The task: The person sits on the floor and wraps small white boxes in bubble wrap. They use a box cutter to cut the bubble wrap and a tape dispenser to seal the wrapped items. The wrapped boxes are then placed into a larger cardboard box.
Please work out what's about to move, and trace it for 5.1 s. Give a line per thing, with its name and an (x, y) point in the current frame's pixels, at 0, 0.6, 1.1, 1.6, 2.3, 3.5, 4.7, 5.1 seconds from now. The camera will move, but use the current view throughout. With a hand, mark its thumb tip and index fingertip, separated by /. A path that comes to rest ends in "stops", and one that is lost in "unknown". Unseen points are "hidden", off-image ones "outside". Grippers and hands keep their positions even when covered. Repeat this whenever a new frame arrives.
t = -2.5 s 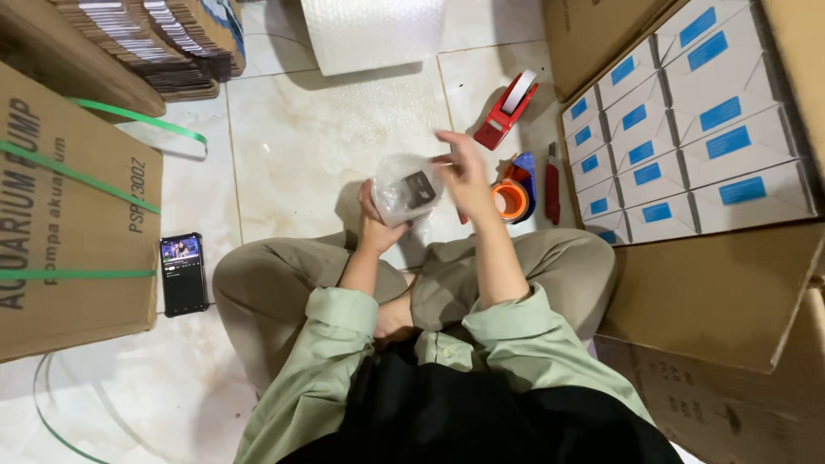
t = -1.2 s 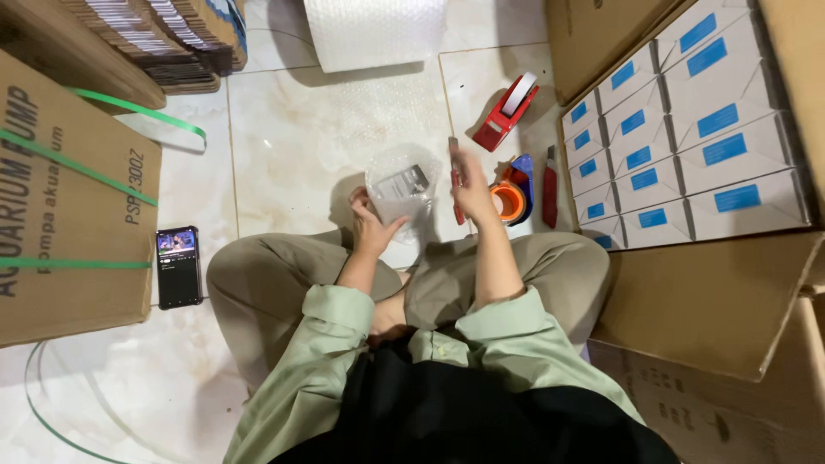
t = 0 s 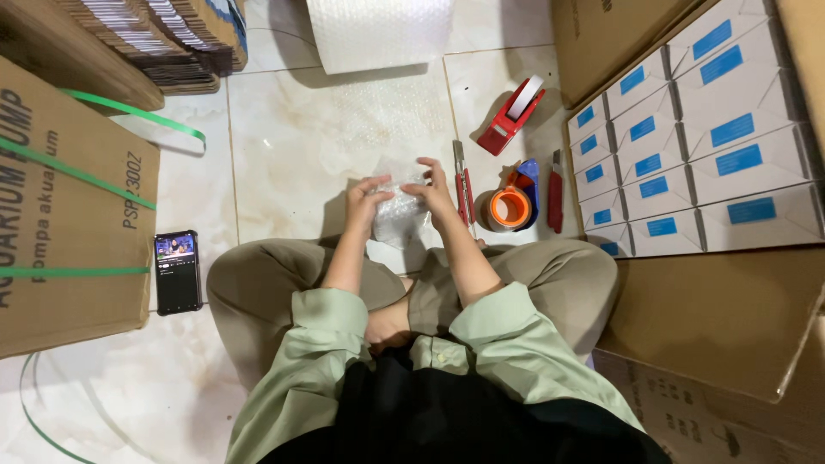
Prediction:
bubble-wrapped small box: (398, 206) (398, 219) (406, 209) (406, 205) (403, 205) (404, 213) (411, 214) (412, 218)
left hand: (395, 194)/(390, 179) (385, 207)/(391, 200) (403, 219)/(407, 203) (405, 217)/(411, 211) (398, 215)/(409, 212) (388, 206)/(370, 199) (395, 243)/(389, 187) (399, 244)/(395, 190)
right hand: (400, 186)/(417, 162) (403, 206)/(409, 200) (439, 169)/(441, 169) (510, 120)/(508, 124) (422, 166)/(420, 169) (436, 191)/(430, 203) (414, 225)/(414, 223) (424, 235)/(401, 222)

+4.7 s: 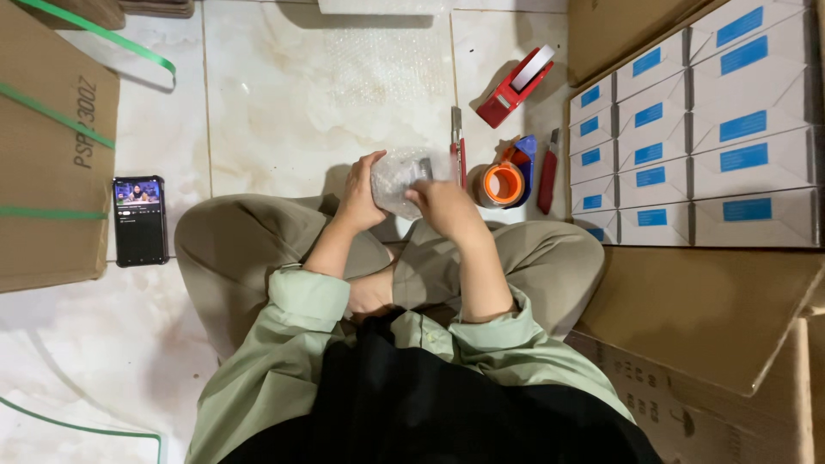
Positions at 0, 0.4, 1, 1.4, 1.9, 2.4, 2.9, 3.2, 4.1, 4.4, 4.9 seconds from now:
bubble-wrapped small box: (406, 183) (405, 188) (407, 189) (411, 195) (400, 185) (389, 154) (388, 161) (387, 168) (389, 178) (400, 177) (409, 179)
left hand: (385, 212)/(385, 152) (388, 214)/(390, 155) (389, 217)/(393, 154) (385, 219)/(398, 157) (389, 213)/(382, 147) (388, 176)/(366, 145) (389, 184)/(382, 157) (386, 169)/(378, 162) (382, 173)/(394, 154) (393, 181)/(397, 164) (403, 193)/(419, 187)
right hand: (409, 195)/(409, 193) (417, 207)/(394, 191) (418, 198)/(403, 193) (413, 218)/(410, 207) (399, 210)/(399, 168) (403, 176)/(419, 135) (395, 172)/(406, 169) (391, 161)/(405, 150) (396, 167)/(403, 167) (400, 163)/(410, 164) (516, 102)/(517, 101)

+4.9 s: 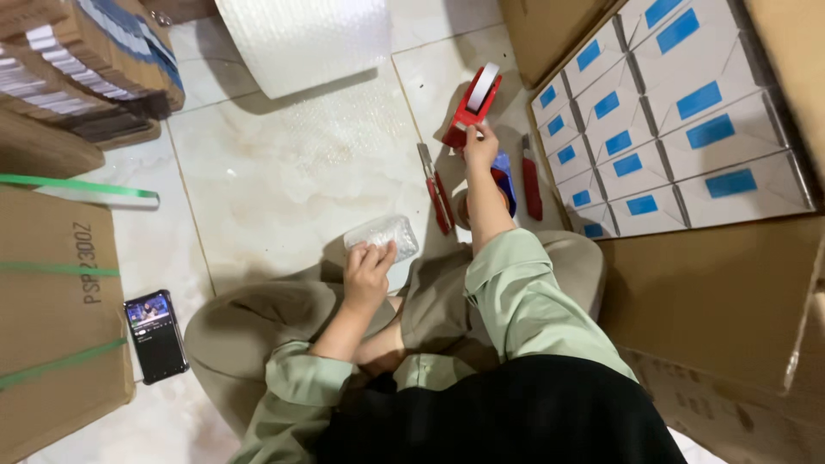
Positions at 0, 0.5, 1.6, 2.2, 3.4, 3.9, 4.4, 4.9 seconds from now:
bubble-wrapped small box: (382, 241) (375, 232) (366, 240) (369, 248) (323, 228) (299, 214) (320, 230) (334, 231)
blue and orange tape dispenser: (498, 191) (498, 191) (498, 191) (486, 191) (399, 247) (377, 241) (381, 250) (376, 245)
left hand: (380, 256)/(394, 246) (373, 244)/(388, 237) (369, 247)/(371, 251) (357, 242)/(362, 230) (325, 245)/(315, 194) (345, 250)/(360, 217) (311, 245)/(316, 206) (343, 259)/(349, 219)
right hand: (474, 126)/(476, 124) (457, 142)/(456, 145) (374, 249)/(405, 247) (489, 202)/(514, 189) (406, 276)/(379, 237) (387, 271)/(358, 233) (388, 280)/(364, 240) (385, 280)/(363, 236)

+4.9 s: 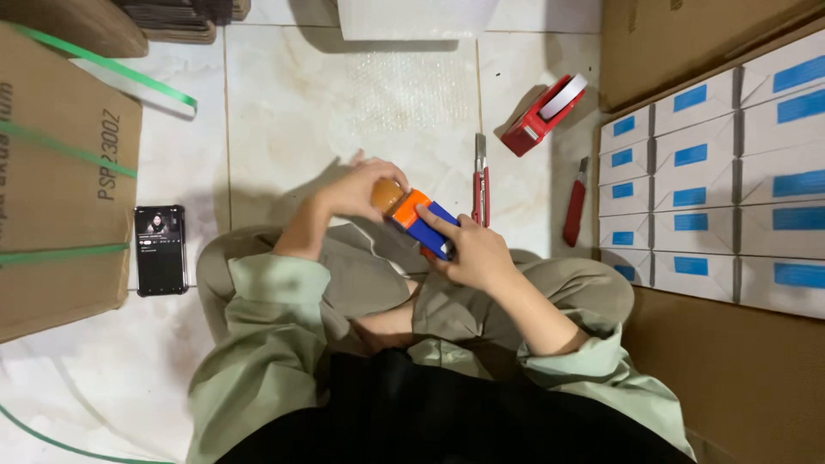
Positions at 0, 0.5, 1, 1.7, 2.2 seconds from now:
bubble-wrapped small box: (384, 197) (350, 184) (389, 197) (383, 190) (417, 212)
blue and orange tape dispenser: (425, 224) (418, 233) (464, 244) (498, 206) (537, 229)
left hand: (386, 228)/(402, 189) (380, 244)/(413, 196) (380, 219)/(395, 172) (378, 204)/(367, 158) (390, 217)/(375, 172)
right hand: (432, 263)/(421, 212) (427, 266)/(412, 220) (467, 277)/(452, 229) (504, 218)/(496, 176) (463, 211)/(461, 163)

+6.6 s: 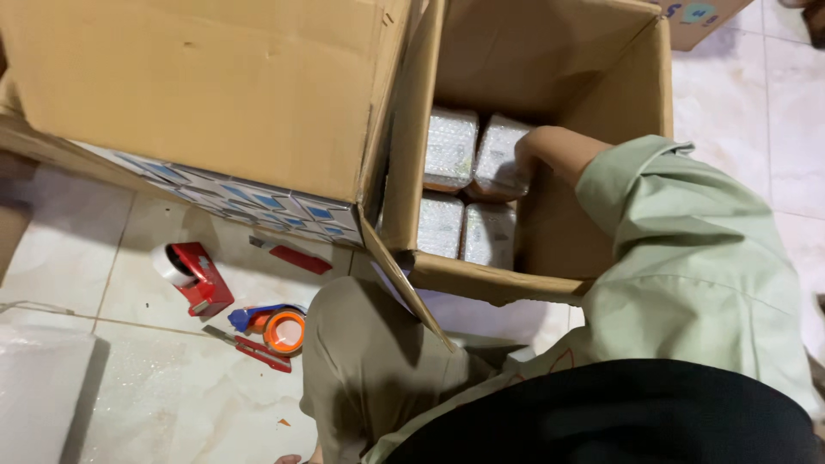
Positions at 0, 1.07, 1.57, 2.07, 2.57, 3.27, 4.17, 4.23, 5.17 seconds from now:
red box cutter with long blade: (251, 349) (251, 349) (251, 349) (215, 351) (174, 389) outside (250, 296) (270, 306) (270, 306)
bubble wrap roll: (41, 393) (41, 393) (41, 393) outside outside outside outside stops
right hand: (562, 187)/(562, 177) (392, 191)/(397, 161) (191, 413)/(189, 403) (231, 381)/(204, 372) (180, 409)/(163, 404) (80, 457)/outside (237, 290)/(245, 267) (210, 288)/(203, 259) (263, 255)/(264, 226)

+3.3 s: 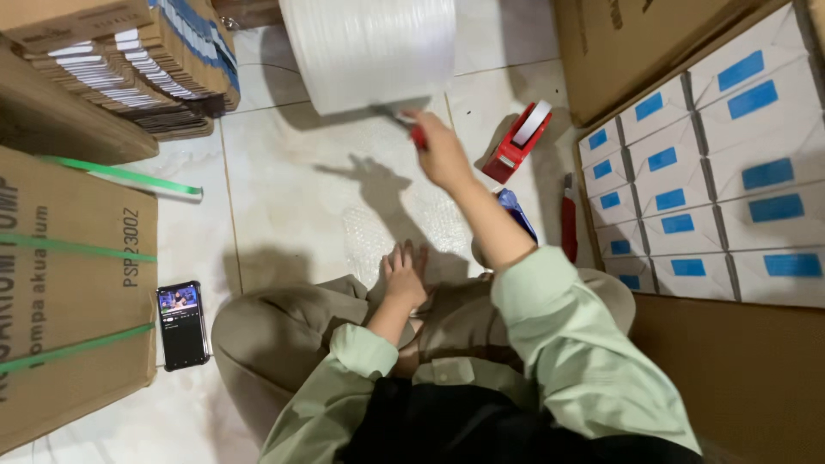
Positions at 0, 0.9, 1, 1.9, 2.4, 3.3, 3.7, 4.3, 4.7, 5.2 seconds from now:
red box cutter with long blade: (407, 126) (536, 210) (532, 230) stops
small white printed product box: (786, 275) (786, 275) (786, 275) (809, 284) outside (395, 192) stops
left hand: (429, 290)/(422, 249) (434, 294)/(430, 259) (432, 295)/(428, 261) (431, 297)/(429, 262) (433, 296)/(430, 261) (389, 225)/(360, 193) (391, 218)/(366, 188) (389, 218)/(363, 185) (390, 229)/(357, 199) (394, 269)/(392, 255)
right hand: (422, 149)/(401, 116) (539, 196)/(554, 192) (557, 179)/(580, 162) (776, 252)/outside (801, 292)/outside (420, 214)/(429, 182) (418, 205)/(428, 180) (415, 201)/(426, 176) (420, 202)/(441, 177) (413, 268)/(405, 257)

